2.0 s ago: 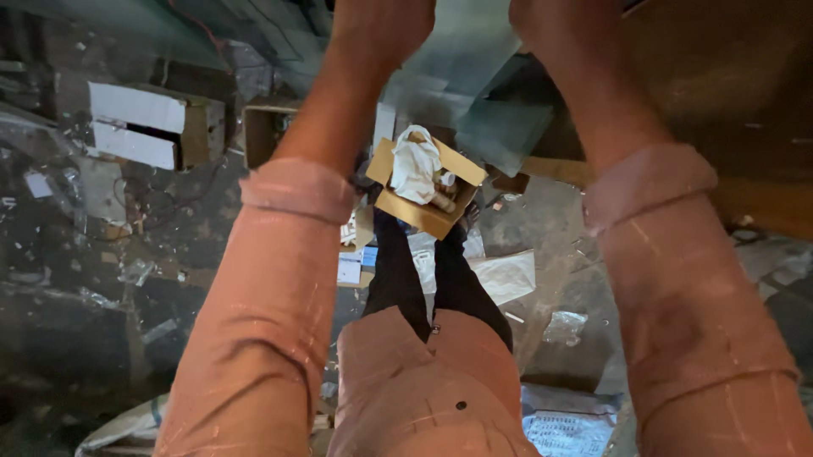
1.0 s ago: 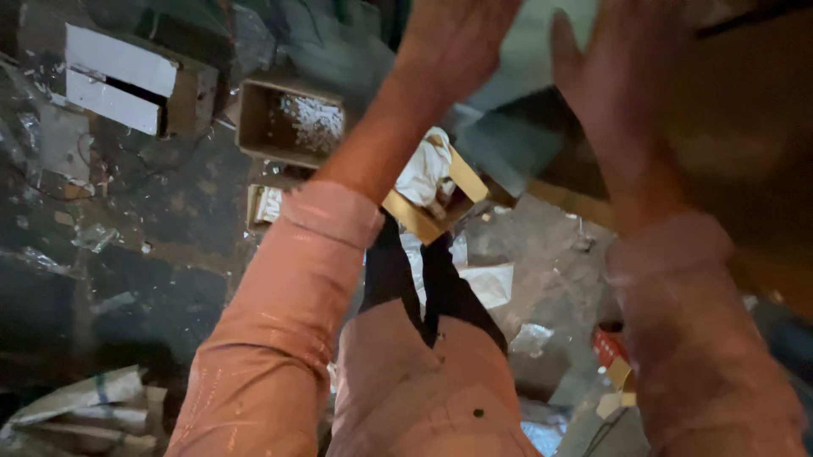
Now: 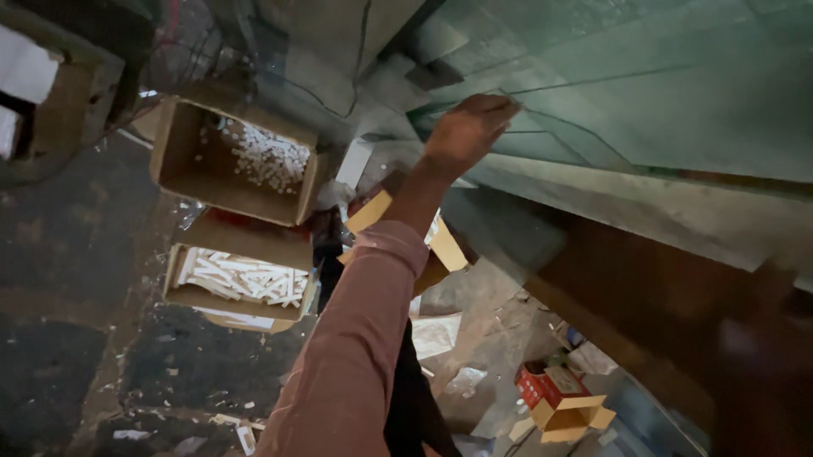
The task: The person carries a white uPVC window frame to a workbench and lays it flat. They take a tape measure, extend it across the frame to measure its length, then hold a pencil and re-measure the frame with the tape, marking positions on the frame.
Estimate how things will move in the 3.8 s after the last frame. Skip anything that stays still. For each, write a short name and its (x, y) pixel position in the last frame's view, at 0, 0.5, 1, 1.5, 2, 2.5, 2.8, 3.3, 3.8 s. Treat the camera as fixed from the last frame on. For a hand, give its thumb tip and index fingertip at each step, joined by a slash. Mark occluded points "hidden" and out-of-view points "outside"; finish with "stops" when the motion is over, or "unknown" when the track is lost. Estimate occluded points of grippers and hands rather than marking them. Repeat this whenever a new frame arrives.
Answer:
long frosted glass pane: (540, 136) (540, 136) (540, 136) (540, 136) (574, 99) (568, 118) (573, 135) (587, 146) (605, 174)
large greenish glass sheet: (635, 203) (643, 219) (650, 238) (667, 246) (670, 249) (656, 239) (651, 241) (648, 231) (645, 223)
left hand: (506, 127)/(519, 103) (493, 129)/(506, 106) (515, 126)/(543, 114) (542, 164)/(561, 136) (543, 153)/(549, 149) (547, 159)/(551, 159) (547, 158)/(549, 157) (527, 143)/(533, 143) (533, 129)/(541, 129)
right hand: (742, 278)/outside (750, 278)/outside (757, 293)/outside (770, 304)/outside (771, 305)/outside (770, 310)/outside (760, 315)/outside (748, 309)/outside (733, 306)/(809, 286)

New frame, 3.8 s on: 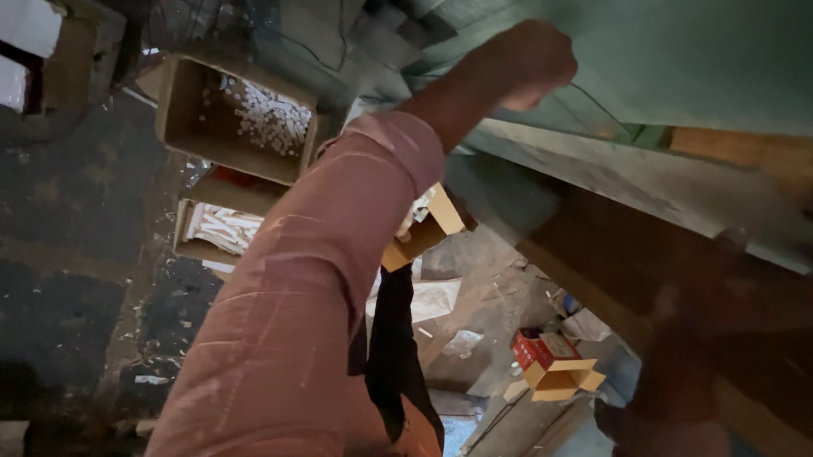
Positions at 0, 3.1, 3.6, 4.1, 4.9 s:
long frosted glass pane: (559, 107) hidden hidden outside outside
large greenish glass sheet: (629, 178) (718, 24) outside outside outside
right hand: (703, 254)/(775, 235) (698, 187)/(806, 141) (711, 130)/outside (719, 94)/outside (400, 349)/(383, 308)

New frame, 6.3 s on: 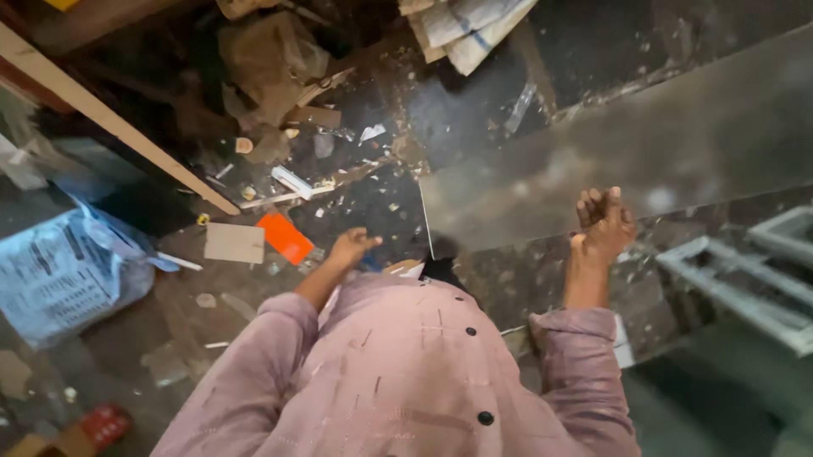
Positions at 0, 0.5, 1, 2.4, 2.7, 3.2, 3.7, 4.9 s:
long frosted glass pane: (622, 159) (727, 15) outside outside outside outside outside outside
left hand: (382, 236)/(365, 226) (469, 67)/(463, 66) outside outside outside outside outside outside
right hand: (619, 190)/(611, 196) (769, 20)/(753, 22) outside outside outside outside outside outside

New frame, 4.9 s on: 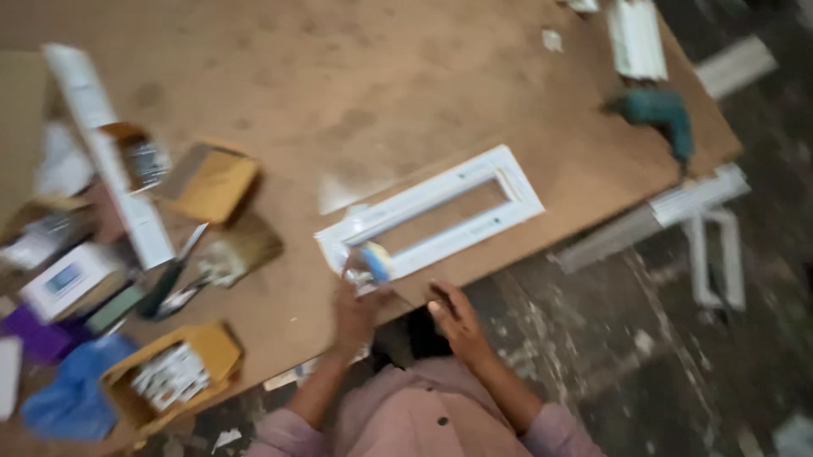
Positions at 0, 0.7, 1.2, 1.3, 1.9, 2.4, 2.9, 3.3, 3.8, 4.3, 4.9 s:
blue tape measure: (373, 263) (458, 337) (550, 361) (561, 365) (641, 354) (619, 350) (612, 353) (609, 353) (603, 352) (591, 335) (494, 447)
left hand: (378, 285)/(354, 260) (444, 322)/(439, 309) (448, 319)/(429, 307) (420, 315)/(398, 303) (429, 290)/(408, 266) (400, 332)/(392, 290) (404, 337)/(395, 294) (403, 340)/(395, 295) (400, 337)/(393, 292) (403, 316)/(387, 290) outside
right hand: (436, 305)/(432, 285) (467, 328)/(450, 319) (537, 340)/(524, 338) (549, 345)/(536, 342) (622, 340)/(630, 346) (606, 337)/(612, 343) (601, 343)/(604, 347) (599, 343)/(603, 346) (593, 339)/(595, 340) (576, 316)/(578, 325) (479, 413)/(474, 401)

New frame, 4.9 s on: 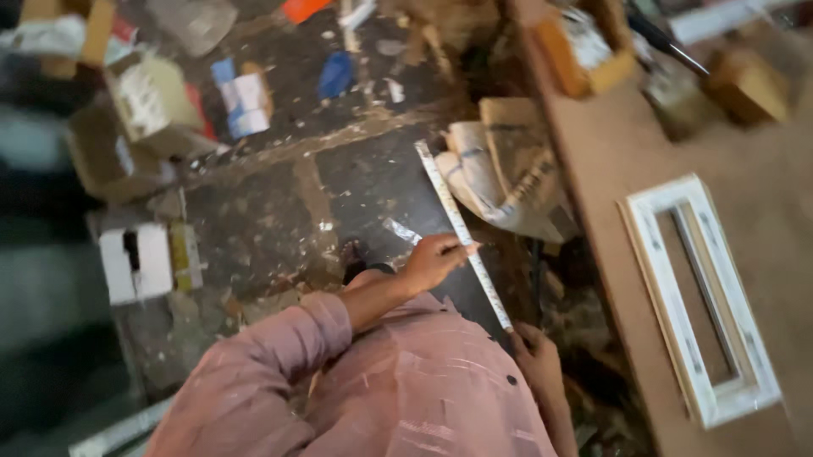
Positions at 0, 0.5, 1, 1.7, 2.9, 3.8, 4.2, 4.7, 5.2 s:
blue tape measure: (520, 340) (365, 219) (404, 161) outside outside outside outside outside outside
left hand: (471, 252)/(468, 253) (242, 184)/(251, 190) (218, 144)/(215, 143) (131, 5)/(141, 17) outside outside outside outside outside
right hand: (511, 332)/(514, 330) (369, 225)/(371, 227) (378, 163)/(382, 168) outside outside outside outside outside outside

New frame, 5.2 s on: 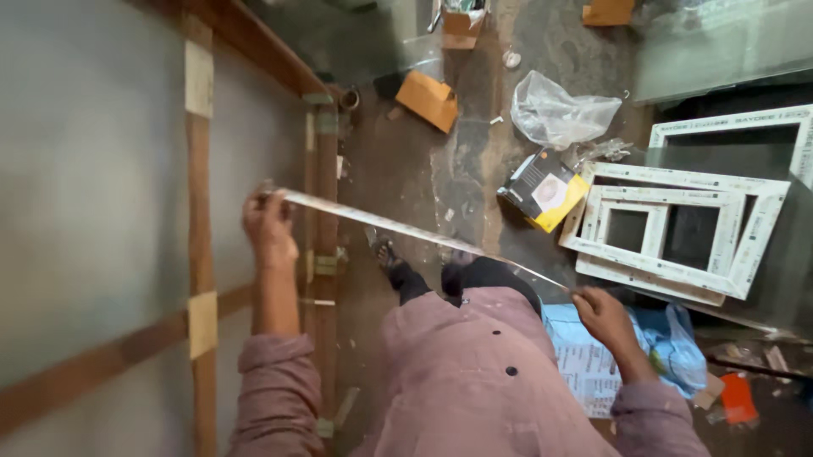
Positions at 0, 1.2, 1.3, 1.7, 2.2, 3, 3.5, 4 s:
blue tape measure: (584, 300) (642, 196) (647, 173) (696, 64) (645, 112) (747, 50) outside outside
left hand: (285, 195)/(269, 184) outside outside outside outside outside outside outside
right hand: (574, 298)/(576, 296) (606, 201)/(604, 202) (607, 185)/(605, 187) (649, 99)/(642, 110) (653, 100)/(640, 114) (764, 34)/(749, 45) outside outside

